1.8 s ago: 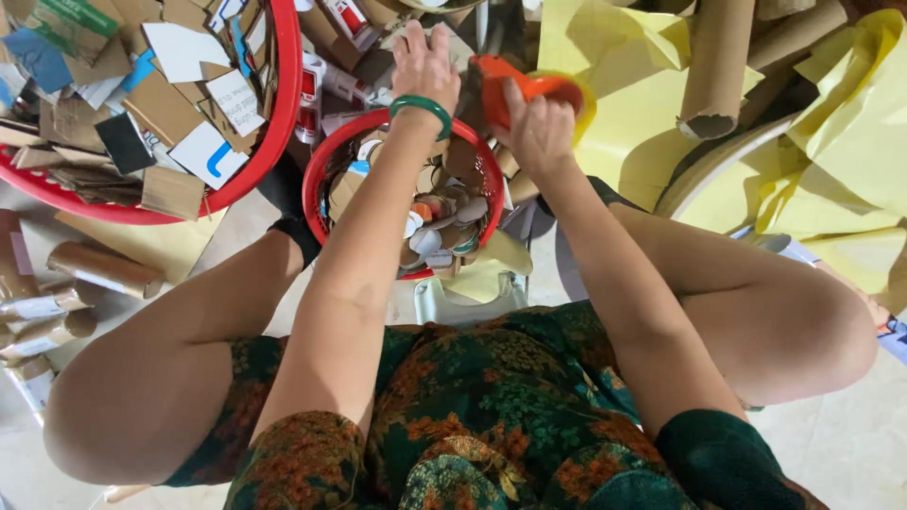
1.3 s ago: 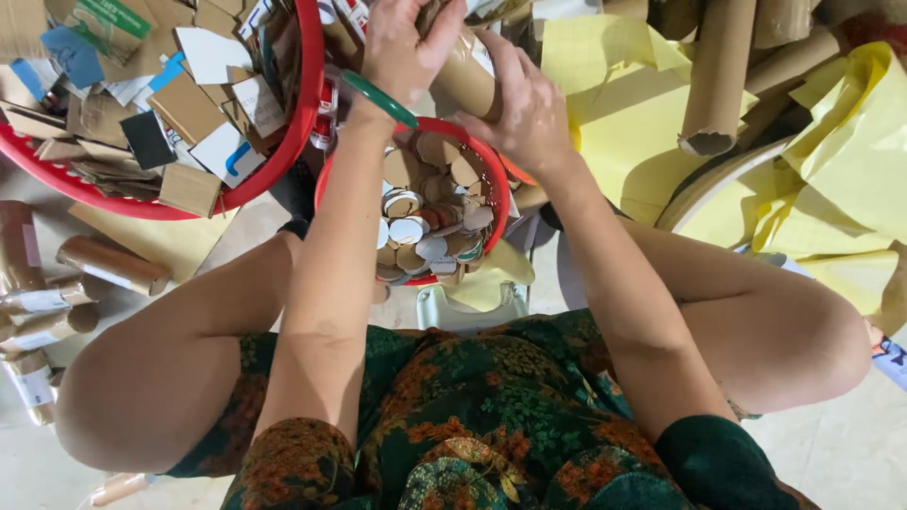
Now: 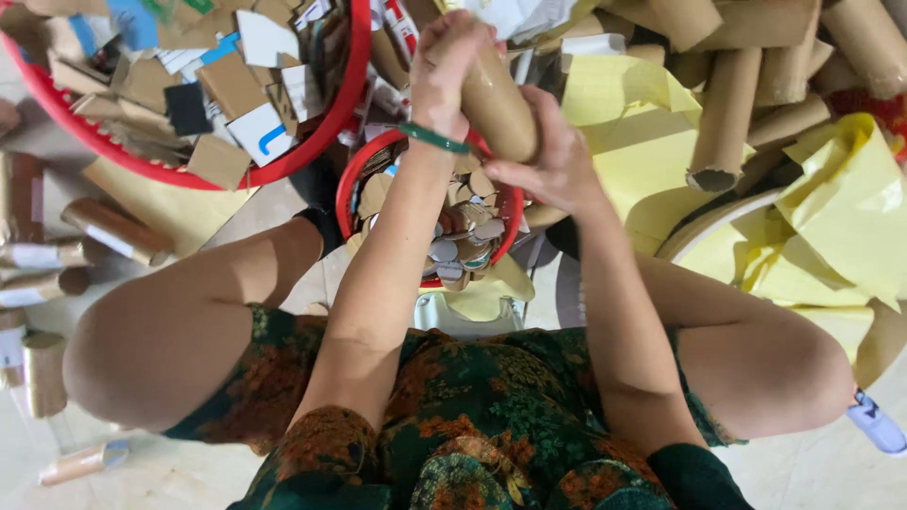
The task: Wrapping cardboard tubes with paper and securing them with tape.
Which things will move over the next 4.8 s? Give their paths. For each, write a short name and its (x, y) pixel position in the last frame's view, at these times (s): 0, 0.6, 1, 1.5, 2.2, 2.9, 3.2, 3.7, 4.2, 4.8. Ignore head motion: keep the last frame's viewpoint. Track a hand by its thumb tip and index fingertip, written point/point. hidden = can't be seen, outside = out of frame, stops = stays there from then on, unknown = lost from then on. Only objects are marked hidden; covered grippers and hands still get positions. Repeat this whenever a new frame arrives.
cardboard tube with white label: (496, 99) (533, 50) (511, 43) hidden hidden hidden hidden hidden hidden hidden
round gold tin of paper slips: (522, 11) (522, 11) (522, 11) (522, 11) outside (885, 37) (905, 38) stops
white paper-wrapped roll: hidden hidden hidden hidden outside (483, 5) (523, 26) (525, 81) (448, 43) (519, 77)
left hand: (491, 39)/(472, 15) (532, 98)/(538, 84) (529, 108)/(508, 85) (462, 63)/(428, 27) (439, 52)/(416, 27) (454, 78)/(453, 58) (461, 86)/(470, 73) (504, 53)/(536, 50) (430, 7)/(454, 6) (522, 51)/(508, 39)
right hand: (489, 168)/(524, 96) (575, 90)/(530, 94) (579, 87)/(566, 72) (571, 81)/(559, 74) (560, 72)/(561, 62) (732, 29)/(700, 15) (641, 29)/(623, 29) (528, 105)/(555, 46) (538, 124)/(548, 115) (553, 114)/(562, 92)

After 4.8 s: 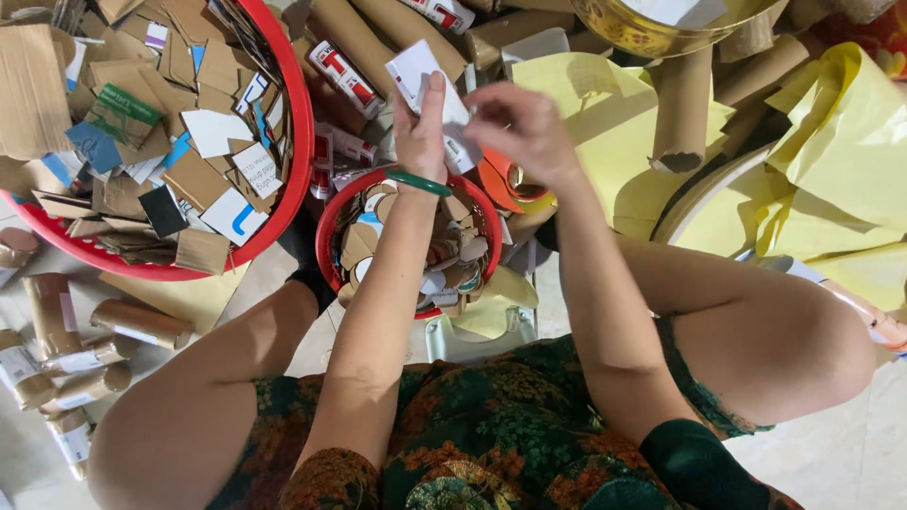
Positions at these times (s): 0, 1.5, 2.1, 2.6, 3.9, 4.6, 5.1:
white paper-wrapped roll: (434, 105) (396, 130) (395, 120) (410, 122) (438, 85) (479, 133) hidden
yellow paper sheet: (592, 125) (592, 125) (592, 125) (602, 121) (426, 92) (448, 136) (442, 118)
left hand: (431, 80)/(420, 70) (372, 103)/(391, 94) (411, 109)/(385, 105) (427, 120)/(411, 101) (453, 129)/(436, 102) (346, 119)/(348, 89) (427, 125)/(440, 99)
right hand: (470, 132)/(473, 109) (452, 138)/(449, 126) (429, 159)/(430, 106) (548, 79)/(548, 79) (454, 153)/(455, 102) (476, 132)/(478, 98) (467, 140)/(467, 87)

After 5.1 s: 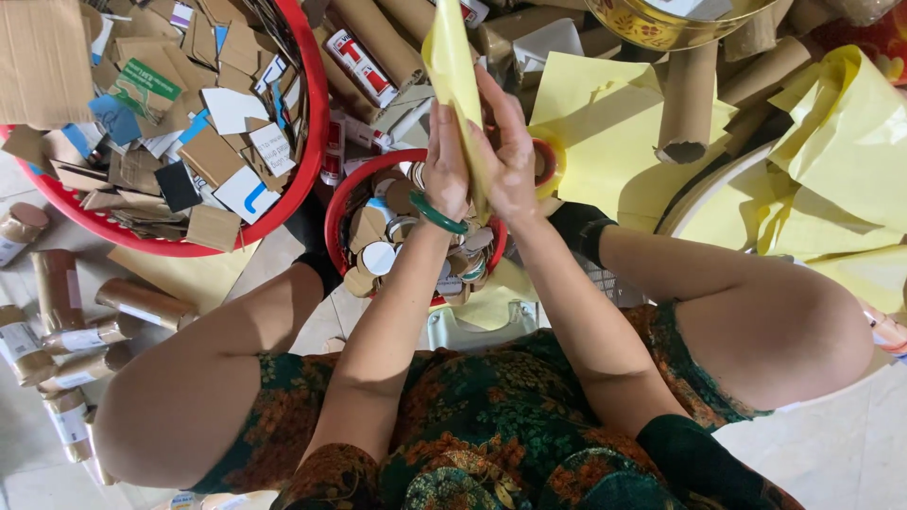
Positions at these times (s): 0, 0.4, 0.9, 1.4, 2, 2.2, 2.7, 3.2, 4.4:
yellow paper sheet: (459, 99) (409, 105) (390, 126) (388, 124) (343, 132) (350, 130) (307, 126) (271, 128) (413, 60)
plain brown cardboard tube: hidden hidden (442, 42) (442, 42) (442, 42) (442, 42) (442, 42) (442, 42) (460, 125)
left hand: (441, 110)/(453, 85) (421, 95)/(434, 90) (378, 93)/(385, 94) (405, 108)/(409, 102) (351, 116)/(350, 109) (365, 119)/(364, 115) (339, 103)/(327, 107) (306, 109)/(283, 114) (464, 71)/(410, 48)
right hand: (482, 124)/(483, 71) (478, 131)/(471, 112) (476, 139)/(454, 133) (446, 144)/(452, 134) (441, 176)/(431, 156) (430, 189)/(436, 177) (420, 150)/(419, 129) (410, 98)/(440, 69) (434, 117)/(437, 84)

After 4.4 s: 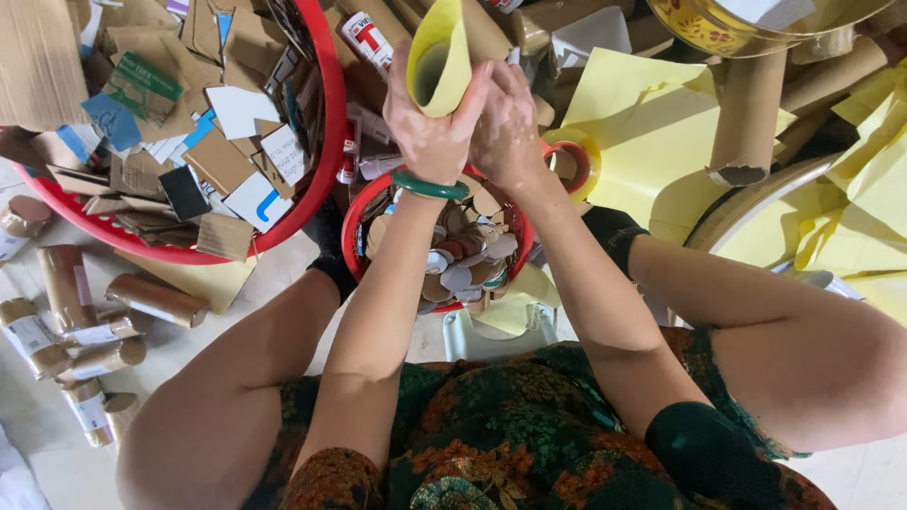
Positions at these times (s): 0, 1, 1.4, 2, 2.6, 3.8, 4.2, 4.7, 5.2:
orange tape dispenser: (564, 163) (564, 163) (564, 163) (564, 163) (564, 163) (575, 171) (589, 163) (583, 191) (605, 212)
yellow paper sheet: (439, 60) (465, 95) (469, 95) (462, 91) (462, 82) (469, 106) hidden hidden hidden
plain brown cardboard tube: (482, 125) (462, 118) (462, 110) (460, 107) (463, 98) (472, 124) stops
round cardboard disc: hidden hidden hidden hidden hidden (457, 152) (465, 105) stops
left hand: (492, 70)/(435, 45) (467, 114)/(457, 76) (475, 116)/(448, 68) (460, 104)/(454, 80) (455, 85)/(447, 75) (442, 146)/(433, 138) (447, 106)/(444, 98) (460, 93)/(464, 101) (405, 76)/(405, 79)
right hand: (454, 115)/(459, 80) (479, 131)/(487, 66) (481, 81)/(481, 61) (480, 88)/(481, 76) (476, 88)/(484, 72) (582, 168)/(585, 130) (599, 163)/(594, 128) (592, 180)/(591, 134) (602, 191)/(602, 146)

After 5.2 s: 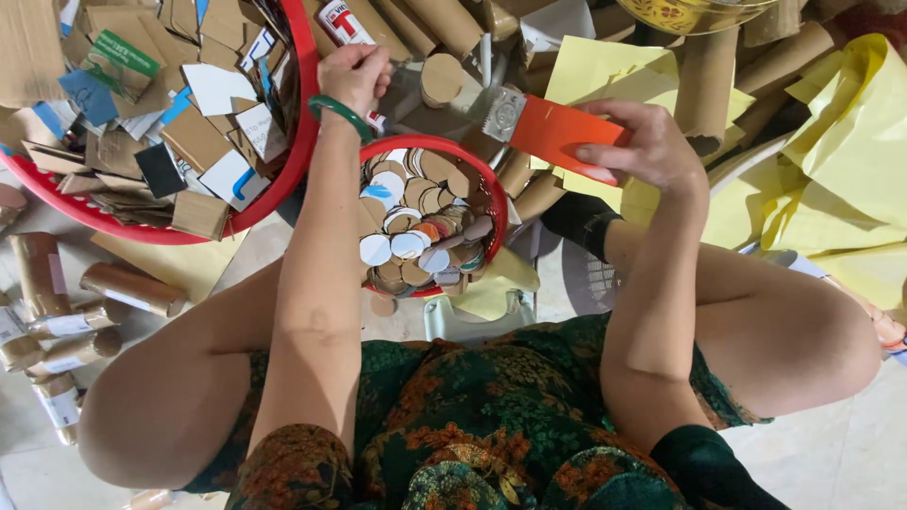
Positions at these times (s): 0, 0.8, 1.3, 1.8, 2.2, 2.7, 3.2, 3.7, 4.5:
orange tape dispenser: (560, 135) (504, 108) (541, 102) (534, 108) (516, 113) (503, 122) (535, 91) (578, 43) (592, 50)
plain brown cardboard tube: (451, 89) (452, 80) (443, 83) (443, 83) (443, 83) (454, 87) (412, 58) (474, 62) (458, 90)
left hand: (383, 49)/(384, 52) (461, 84)/(436, 47) (436, 37)/(430, 27) (405, 47)/(411, 57) (405, 69)/(407, 78) (471, 76)/(451, 57) (362, 18)/(359, 12) (405, 27)/(411, 29) (424, 62)/(454, 61)
right hand: (576, 154)/(576, 110) (495, 145)/(516, 99) (561, 125)/(567, 85) (563, 132)/(558, 85) (530, 139)/(537, 94) (513, 146)/(526, 103) (534, 119)/(554, 93) (576, 67)/(603, 52) (591, 66)/(614, 42)

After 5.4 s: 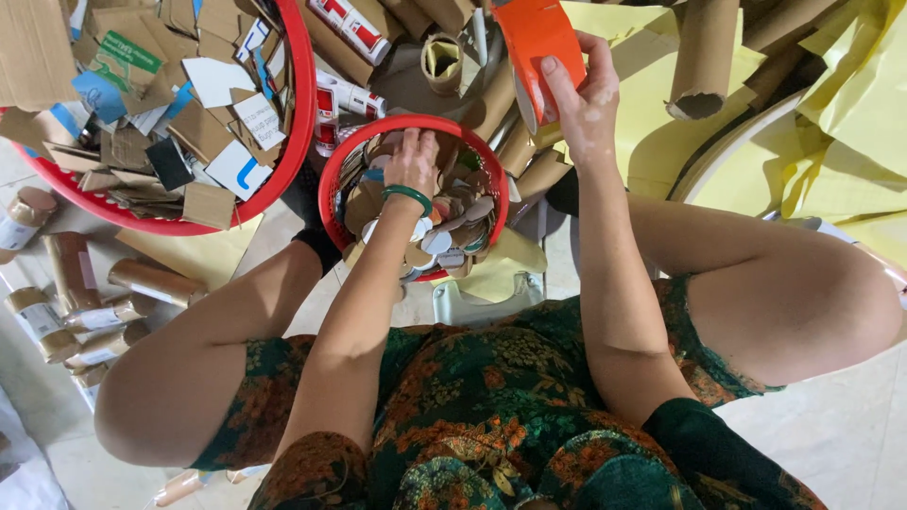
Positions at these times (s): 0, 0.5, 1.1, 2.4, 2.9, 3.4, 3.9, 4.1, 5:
orange tape dispenser: (540, 54) (542, 45) (540, 57) (501, 105) (487, 99) (478, 73) (526, 101) (502, 100) (513, 160)
plain brown cardboard tube: (445, 68) (445, 68) (445, 68) (445, 68) (439, 76) (439, 71) (439, 68) (439, 68) (453, 52)
left hand: (436, 166)/(434, 133) (444, 105)/(411, 53) (451, 86)/(407, 28) (432, 43)/(418, 41) (428, 92)/(441, 25) (399, 29)/(410, 26) (388, 38)/(387, 49) (405, 42)/(392, 34) outside
right hand: (548, 58)/(564, 37) (552, 56)/(567, 38) (560, 68)/(574, 44) (507, 125)/(523, 85) (487, 131)/(503, 86) (516, 104)/(514, 47) (540, 123)/(551, 76) (513, 123)/(528, 81) (474, 110)/(510, 35)

